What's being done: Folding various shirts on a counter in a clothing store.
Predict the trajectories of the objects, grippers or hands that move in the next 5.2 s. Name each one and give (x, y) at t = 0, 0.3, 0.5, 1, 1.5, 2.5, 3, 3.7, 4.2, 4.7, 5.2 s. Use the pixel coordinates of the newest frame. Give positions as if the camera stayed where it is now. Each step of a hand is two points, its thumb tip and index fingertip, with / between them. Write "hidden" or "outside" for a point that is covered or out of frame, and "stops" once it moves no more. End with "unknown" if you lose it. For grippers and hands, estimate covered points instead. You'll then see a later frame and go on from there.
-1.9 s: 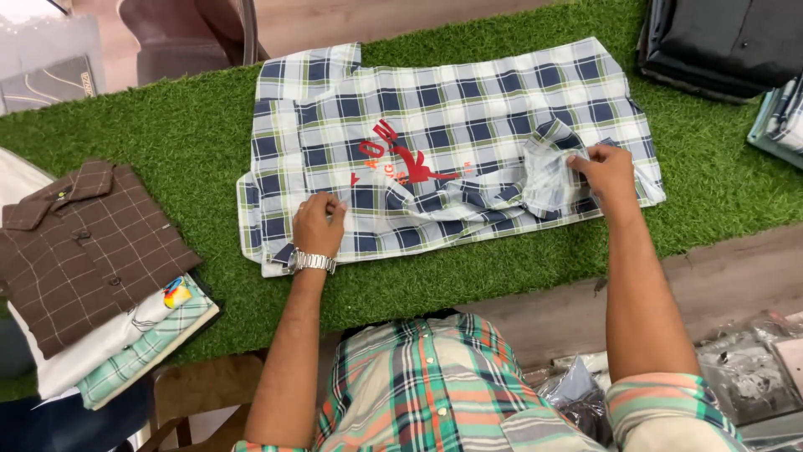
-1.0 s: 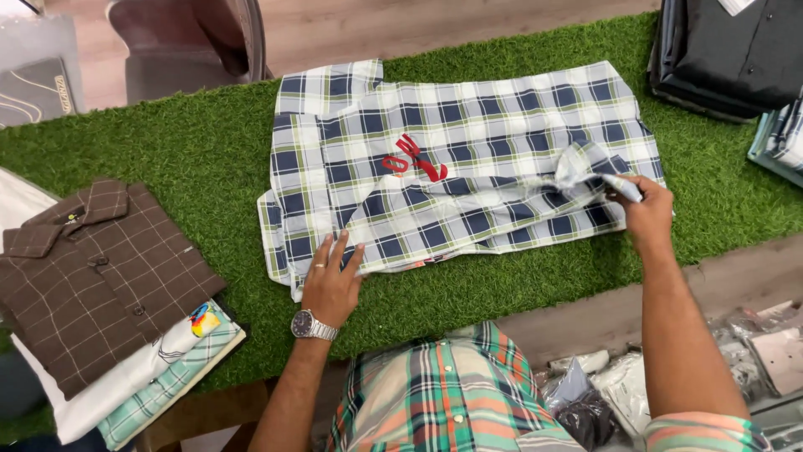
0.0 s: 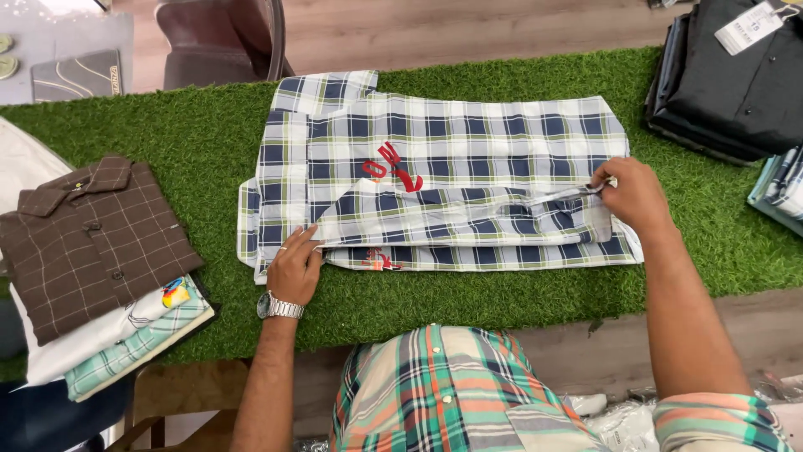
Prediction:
navy and white plaid shirt: (442, 182) (440, 182) (443, 182) (444, 180) (447, 183) (448, 197) (448, 190) (448, 223) (449, 231) stops
left hand: (314, 250)/(319, 246) (305, 260)/(314, 242) (306, 262)/(315, 237) (291, 250)/(299, 230) (283, 255)/(229, 240) (390, 243)/(375, 204) (329, 151)/(306, 133) (287, 224)/(291, 210) (308, 220)/(296, 229) (310, 212)/(275, 183) (365, 221)/(342, 188)
right hand: (597, 191)/(593, 184) (595, 203)/(584, 201) (584, 209)/(590, 202) (574, 223)/(595, 224) (599, 231)/(634, 224) (550, 207)/(579, 180) (522, 155)/(537, 131) (606, 205)/(596, 202) (534, 224)/(542, 205) (436, 204)/(440, 171) (523, 195)/(557, 167)

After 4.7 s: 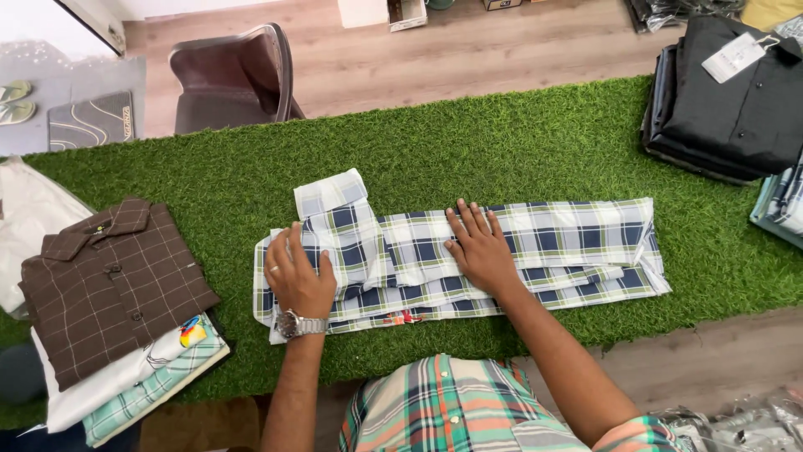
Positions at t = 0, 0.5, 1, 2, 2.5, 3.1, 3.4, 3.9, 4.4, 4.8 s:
left hand: (324, 253)/(290, 227) (377, 260)/(355, 228) (377, 259)/(355, 227) (316, 206)/(326, 201) (345, 282)/(350, 273) (341, 300)/(343, 297) (349, 306)/(352, 306) (364, 312)/(357, 299) (363, 311)/(375, 287) (380, 307)/(371, 284)
right hand: (448, 242)/(450, 209) (533, 231)/(566, 202) (572, 220)/(613, 201) (504, 248)/(496, 238) (379, 285)/(371, 294) (403, 293)/(411, 292) (393, 304)/(383, 272) (418, 295)/(418, 281) (422, 300)/(409, 281) (428, 302)/(408, 280)

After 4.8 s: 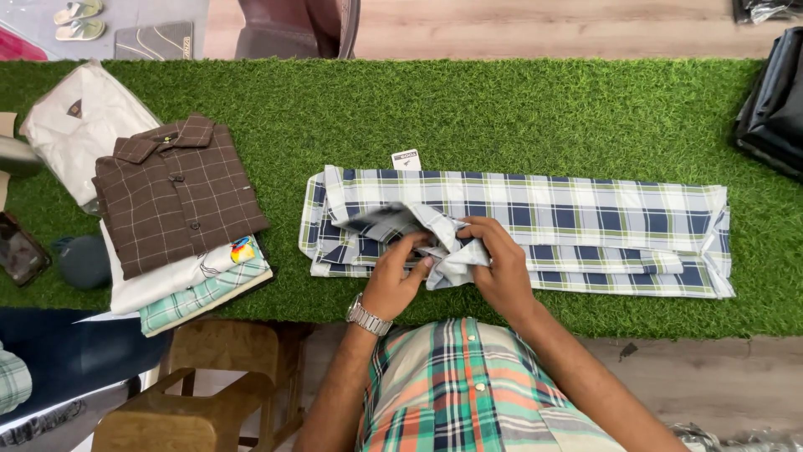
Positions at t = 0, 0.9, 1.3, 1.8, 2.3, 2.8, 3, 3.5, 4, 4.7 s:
left hand: (430, 256)/(423, 233) (437, 260)/(446, 217) (437, 239)/(419, 245) (452, 235)/(450, 235) (442, 246)/(459, 232) (471, 262)/(470, 218) (477, 261)/(468, 227) (419, 231)/(415, 212) (421, 233)/(424, 214) (443, 208)/(418, 155)
right hand: (479, 258)/(464, 232) (465, 258)/(464, 258) (545, 226)/(536, 227) (485, 256)/(468, 238) (494, 262)/(472, 259) (520, 229)/(502, 221) (506, 238)/(492, 226) (564, 238)/(548, 229) (552, 238)/(551, 222) (581, 205)/(575, 203)

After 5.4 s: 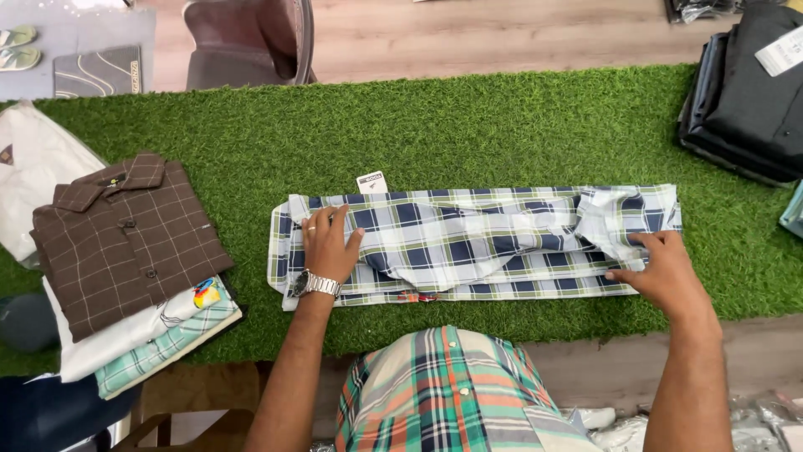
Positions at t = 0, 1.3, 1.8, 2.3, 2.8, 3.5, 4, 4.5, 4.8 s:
left hand: (362, 229)/(345, 206) (416, 264)/(406, 222) (415, 266)/(404, 225) (414, 264)/(403, 222) (415, 263)/(404, 223) (358, 200)/(351, 195) (430, 272)/(396, 207) (425, 286)/(386, 210) (423, 282)/(382, 214)
right hand: (611, 267)/(636, 234) (634, 218)/(634, 207) (646, 218)/(655, 204) (648, 265)/(650, 256) (640, 238)/(650, 244) (445, 254)/(452, 229) (427, 247)/(428, 214) (608, 209)/(641, 184) (640, 203)/(707, 223)

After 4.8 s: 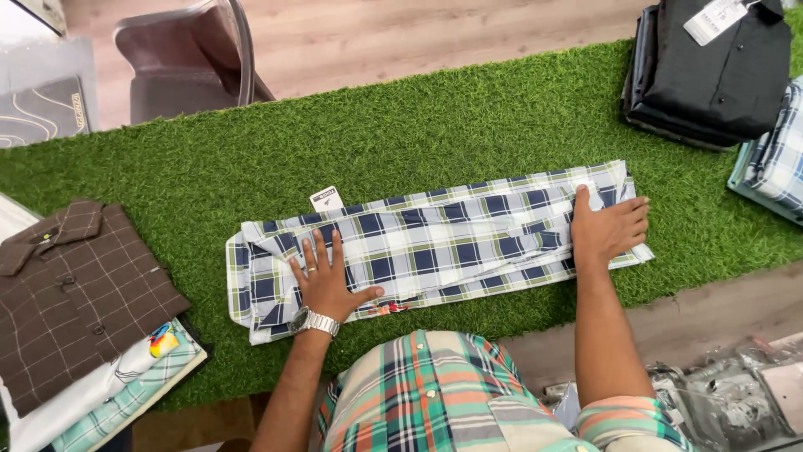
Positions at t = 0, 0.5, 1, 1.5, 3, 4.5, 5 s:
navy and white plaid shirt: (439, 246) (375, 266) (368, 260) (362, 259) (282, 273) (529, 258) (572, 219)
left hand: (384, 294)/(333, 232) (413, 231)/(437, 220) (414, 230)/(392, 211) (413, 243)/(420, 220) (310, 257)/(286, 227) (443, 253)/(418, 222) (464, 244)/(465, 217)
right hand: (583, 187)/(648, 198) (471, 211)/(491, 207) (449, 215)/(470, 179) (468, 211)/(502, 187) (340, 248)/(348, 208) (529, 251)/(539, 223) (537, 280)/(521, 262)

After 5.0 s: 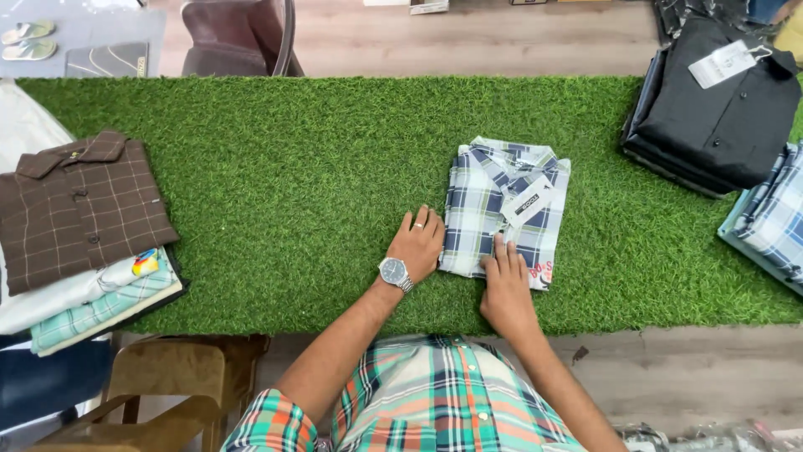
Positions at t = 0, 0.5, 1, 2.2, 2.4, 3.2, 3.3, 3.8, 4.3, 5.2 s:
navy and white plaid shirt: (506, 213) (482, 204) (504, 207) outside outside outside outside hidden hidden hidden
brown checked shirt: (82, 211) (82, 211) (82, 211) (82, 211) (82, 211) (82, 211) (82, 211) (6, 204) outside (243, 217)
left hand: (433, 244)/(438, 217) (442, 240)/(440, 239) (474, 231)/(450, 206) (682, 204)/(676, 201) (702, 208)/(693, 198) (393, 250)/(404, 247) (298, 265)/(311, 256) (60, 254)/(61, 262) (75, 208)/(75, 198) (224, 238)/(246, 233)
right hand: (497, 291)/(484, 269) (489, 292)/(485, 272) (556, 247)/(570, 245) outside/(802, 231) (799, 241)/(798, 237) (505, 248)/(501, 239) (437, 258)/(434, 252) (264, 281)/(266, 278) (226, 238)/(230, 221) (244, 237)/(274, 210)

